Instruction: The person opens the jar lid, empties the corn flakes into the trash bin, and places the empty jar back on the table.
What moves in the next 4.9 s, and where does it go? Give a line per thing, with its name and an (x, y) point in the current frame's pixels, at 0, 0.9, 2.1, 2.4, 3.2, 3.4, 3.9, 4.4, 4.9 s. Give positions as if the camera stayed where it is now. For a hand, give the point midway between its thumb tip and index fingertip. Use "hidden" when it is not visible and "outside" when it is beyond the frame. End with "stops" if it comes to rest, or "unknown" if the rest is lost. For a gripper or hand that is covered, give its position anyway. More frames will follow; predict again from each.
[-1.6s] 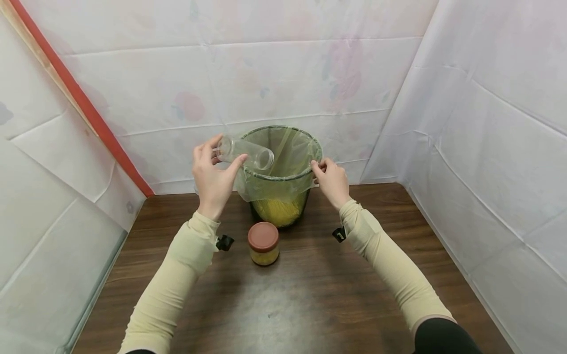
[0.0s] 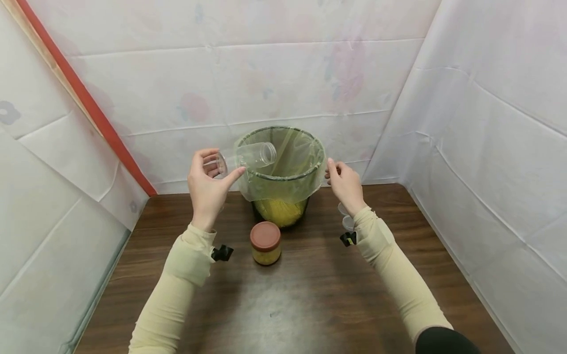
slim clear plastic jar: (245, 158) (242, 170) (226, 193) (220, 197) (208, 206) (205, 209) stops
left hand: (222, 159) (219, 176) (215, 200) (214, 206) (204, 211) (202, 213) (199, 215) stops
right hand: (320, 164) (320, 179) (316, 205) (314, 212) (321, 220) (324, 222) (331, 227) (336, 230) (341, 230)

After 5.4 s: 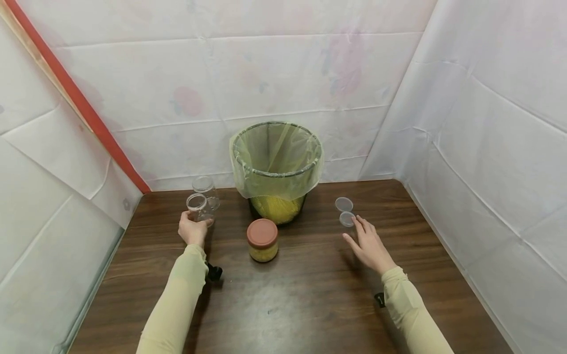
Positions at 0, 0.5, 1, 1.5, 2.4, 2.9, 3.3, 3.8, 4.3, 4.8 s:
left hand: (194, 217) (193, 218) (193, 218) (193, 217) (176, 217) (176, 229) (181, 238) (184, 244) stops
right hand: (342, 227) (343, 226) (343, 226) (343, 227) (330, 222) (309, 224) (288, 226) (262, 231) (251, 234) (251, 233)

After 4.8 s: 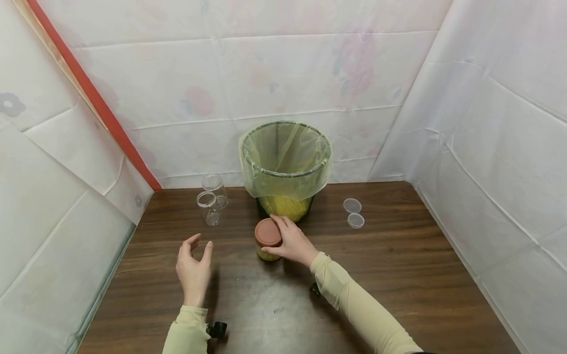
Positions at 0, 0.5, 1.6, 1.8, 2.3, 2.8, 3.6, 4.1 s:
wide clear jar of corn flakes: (268, 246) (269, 246) (280, 242) (283, 239) (288, 233) (292, 226) stops
reddish-brown jar lid: (268, 232) (269, 232) (287, 230) (290, 227) (298, 221) (306, 216) stops
left hand: (196, 240) (199, 239) (225, 234) (228, 232) (245, 228) (270, 231) (283, 230) (283, 232)
right hand: (259, 233) (260, 233) (277, 231) (280, 229) (288, 222) (297, 217) stops

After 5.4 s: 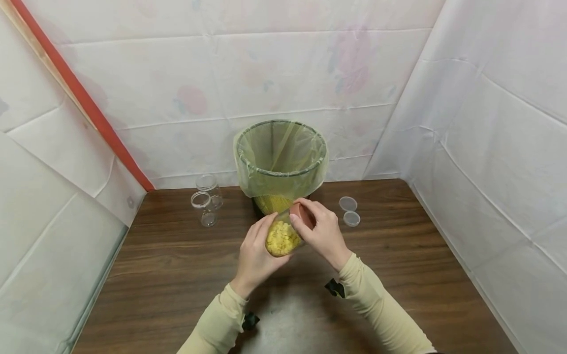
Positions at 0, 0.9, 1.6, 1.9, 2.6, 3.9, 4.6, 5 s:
wide clear jar of corn flakes: (287, 232) (286, 239) (288, 246) (288, 244) (281, 231) (283, 239) (282, 233) (281, 229)
reddish-brown jar lid: (302, 216) (302, 225) (307, 235) (306, 230) (297, 219) (302, 223) (301, 218) (298, 215)
left hand: (277, 235) (280, 242) (282, 249) (282, 247) (273, 236) (276, 242) (275, 237) (273, 233)
right hand: (286, 210) (283, 222) (289, 235) (286, 225) (292, 208) (293, 219) (296, 202) (292, 205)

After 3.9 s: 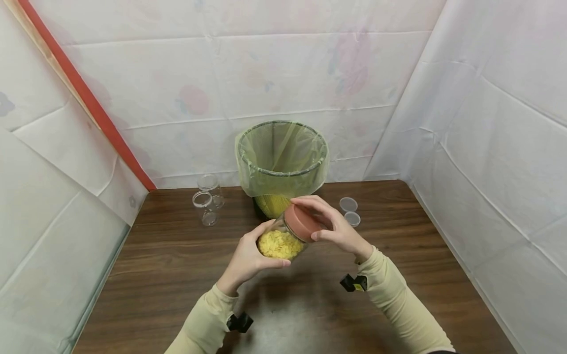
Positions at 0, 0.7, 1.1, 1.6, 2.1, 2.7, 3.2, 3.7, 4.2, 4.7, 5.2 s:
wide clear jar of corn flakes: (284, 238) (283, 232) (282, 229) (280, 230) (282, 233) (284, 234) (285, 229) (276, 225) (266, 223) (260, 223) (255, 223)
reddish-brown jar lid: (303, 222) (301, 218) (299, 215) (298, 216) (301, 219) (306, 214) (316, 212) (320, 218) (323, 229) (330, 232) (334, 233)
left hand: (277, 241) (276, 236) (274, 233) (274, 234) (275, 238) (279, 239) (277, 238) (269, 235) (260, 232) (254, 232) (249, 231)
right hand: (294, 219) (297, 202) (293, 204) (290, 210) (292, 216) (297, 212) (308, 210) (311, 216) (313, 228) (318, 231) (322, 233)

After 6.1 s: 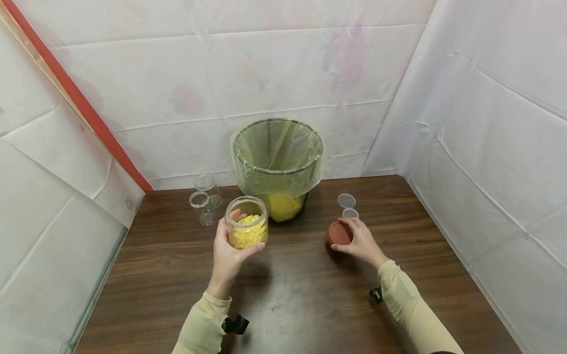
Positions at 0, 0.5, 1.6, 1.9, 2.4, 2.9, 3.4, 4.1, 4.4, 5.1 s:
wide clear jar of corn flakes: (246, 223) (243, 224) (240, 225) (240, 225) (239, 225) (237, 223) (237, 222) (235, 220) (237, 210) (242, 192)
reddish-brown jar lid: (338, 234) (343, 234) (350, 232) (351, 232) stops
left hand: (243, 229) (240, 230) (236, 232) (236, 232) (235, 231) (234, 231) (233, 229) (232, 226) (234, 216) (237, 197)
right hand: (328, 233) (333, 233) (340, 232) (342, 232) (345, 231) (345, 230) (345, 229) (350, 217) (350, 203) (332, 179)

